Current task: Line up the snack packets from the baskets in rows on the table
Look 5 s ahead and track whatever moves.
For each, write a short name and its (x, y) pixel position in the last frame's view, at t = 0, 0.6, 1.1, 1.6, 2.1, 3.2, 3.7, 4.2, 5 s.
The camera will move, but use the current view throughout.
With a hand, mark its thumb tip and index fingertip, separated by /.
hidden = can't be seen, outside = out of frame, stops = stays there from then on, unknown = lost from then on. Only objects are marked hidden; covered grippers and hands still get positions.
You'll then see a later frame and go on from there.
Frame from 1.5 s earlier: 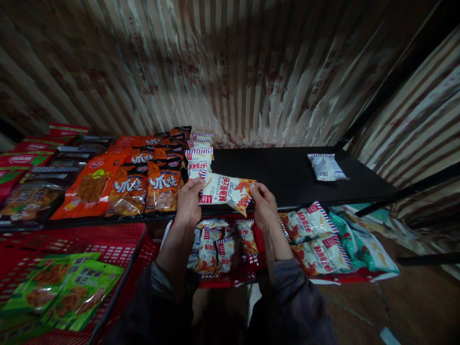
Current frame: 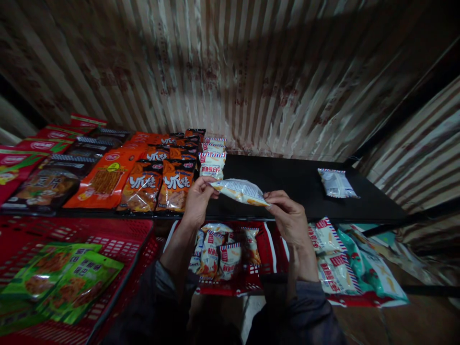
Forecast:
white snack packet with red lettering and striped edges: (241, 192) (232, 190) (226, 191) (228, 193) (232, 195) (236, 199) (247, 198) (238, 196) (235, 188)
left hand: (217, 188)/(214, 184) (205, 175)/(206, 176) (207, 177)/(203, 180) (209, 178)/(205, 182) (213, 181)/(209, 185) (215, 180)/(211, 182) (226, 187)/(224, 189) (218, 180)/(213, 188) (228, 186)/(225, 177)
right hand: (266, 206)/(268, 203) (246, 213)/(238, 212) (241, 217)/(232, 211) (248, 204)/(257, 201) (254, 205)/(255, 204) (266, 204)/(262, 204) (275, 200)/(270, 203) (260, 201)/(260, 204) (249, 204)/(252, 206)

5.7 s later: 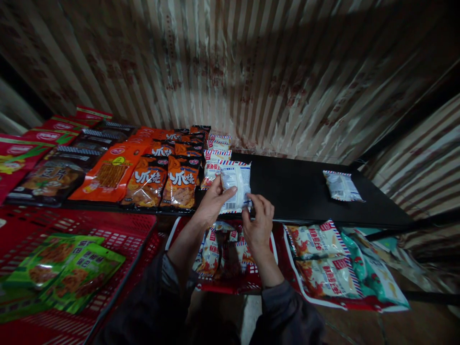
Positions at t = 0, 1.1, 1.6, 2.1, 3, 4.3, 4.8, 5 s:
white snack packet with red lettering and striped edges: (235, 186) (245, 186) (250, 185) (256, 189) (236, 182) (217, 181) stops
left hand: (239, 189)/(233, 178) (236, 189)/(236, 179) (243, 194)/(239, 183) (243, 197)/(241, 186) (224, 194)/(226, 183) (213, 194)/(207, 181) stops
right hand: (249, 208)/(247, 195) (248, 215)/(254, 193) (244, 211)/(255, 193) (263, 205)/(264, 195) (238, 193)/(241, 185) (220, 194)/(221, 188) (219, 194)/(227, 181) (219, 194)/(226, 181)

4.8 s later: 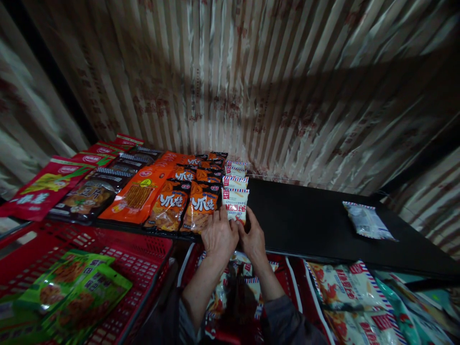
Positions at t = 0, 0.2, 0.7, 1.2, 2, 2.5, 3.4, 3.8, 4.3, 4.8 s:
left hand: (230, 221)/(225, 208) (231, 221)/(225, 208) (231, 221)/(224, 209) (232, 217)/(227, 203) (232, 218)/(232, 204) (233, 218)/(232, 203) (239, 226)/(232, 208) (256, 243)/(266, 240) (246, 292)/(250, 277) (248, 308)/(254, 292)
right hand: (239, 221)/(245, 207) (239, 221)/(245, 207) (239, 221)/(243, 207) (239, 220)/(245, 205) (239, 215)/(245, 200) (240, 215)/(246, 201) (247, 222)/(248, 208) (264, 224)/(258, 219) (257, 283)/(248, 270) (264, 285)/(262, 273)

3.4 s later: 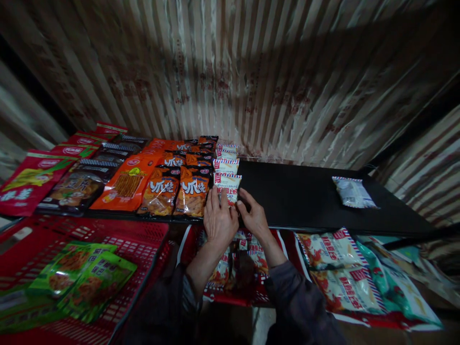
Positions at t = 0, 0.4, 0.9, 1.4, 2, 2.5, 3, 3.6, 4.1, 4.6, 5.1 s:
white snack packet with red lettering and striped edges: hidden hidden hidden (235, 258) (224, 270) (250, 280) (244, 317) (258, 310) (249, 312) (234, 271) (240, 275)
left hand: (230, 207)/(223, 190) (245, 221)/(255, 217) (240, 265)/(244, 252) (241, 277)/(247, 264) (218, 247)/(216, 240) (229, 270)/(227, 256) (237, 282)/(232, 265) outside/(242, 297) (243, 343)/(238, 297) (222, 249)/(224, 243) (223, 240)/(222, 240)
right hand: (238, 203)/(238, 190) (254, 203)/(247, 199) (251, 256)/(242, 246) (256, 257)/(254, 247) (227, 284)/(232, 247) (249, 287)/(255, 249) (278, 307)/(267, 280) (284, 273)/(281, 261) (274, 268)/(274, 260) (240, 333)/(249, 285) (234, 334)/(254, 326)

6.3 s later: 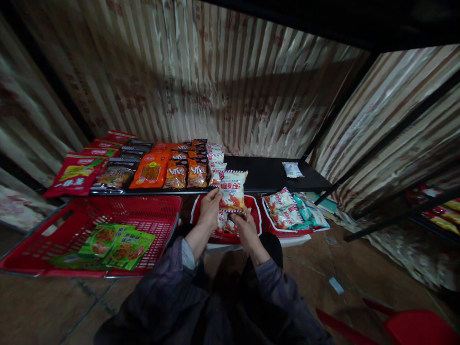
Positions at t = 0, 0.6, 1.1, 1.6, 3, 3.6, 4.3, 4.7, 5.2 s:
white snack packet with red lettering and striped edges: (232, 191) (233, 200) (232, 187) (232, 191) (229, 201) (231, 214) (239, 219) (229, 210) (227, 209)
left hand: (224, 192)/(222, 188) (222, 197)/(222, 192) (231, 203)/(226, 207) (230, 208)/(221, 212) (220, 211)/(222, 209) (217, 214)/(217, 220) (232, 237)/(231, 239) (225, 230)/(223, 228) (224, 230)/(222, 229)
right hand: (234, 211)/(236, 206) (248, 184)/(250, 191) unknown

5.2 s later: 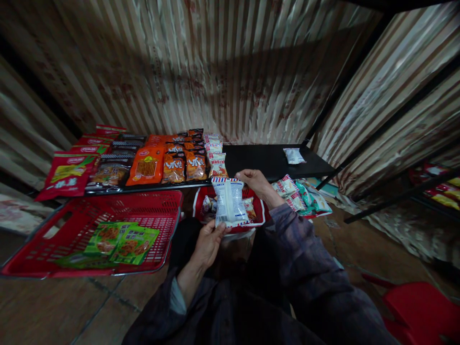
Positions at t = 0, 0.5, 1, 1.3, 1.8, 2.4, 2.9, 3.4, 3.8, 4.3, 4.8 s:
white snack packet with red lettering and striped edges: (229, 201) (219, 191) (218, 188) (218, 187) (218, 194) (221, 194) (220, 196) (220, 196) (221, 198) (237, 188) (238, 189)
left hand: (228, 223)/(226, 222) (224, 212)/(220, 210) (225, 208)/(221, 207) (222, 202)/(219, 199) (219, 191)/(214, 191) (218, 191)/(215, 190) (221, 193)/(216, 191) (221, 187)/(218, 190) (225, 188)/(219, 190) (227, 190)/(224, 191) (234, 198)/(230, 198)
right hand: (234, 175)/(237, 180) (231, 195)/(228, 191) (230, 202)/(231, 193) (232, 202)/(232, 193) (234, 205)/(233, 197) (240, 201)/(238, 195) (244, 208)/(232, 196) (240, 208)/(230, 200) (223, 219)/(226, 199) (240, 203)/(242, 191) (245, 198)/(245, 197)

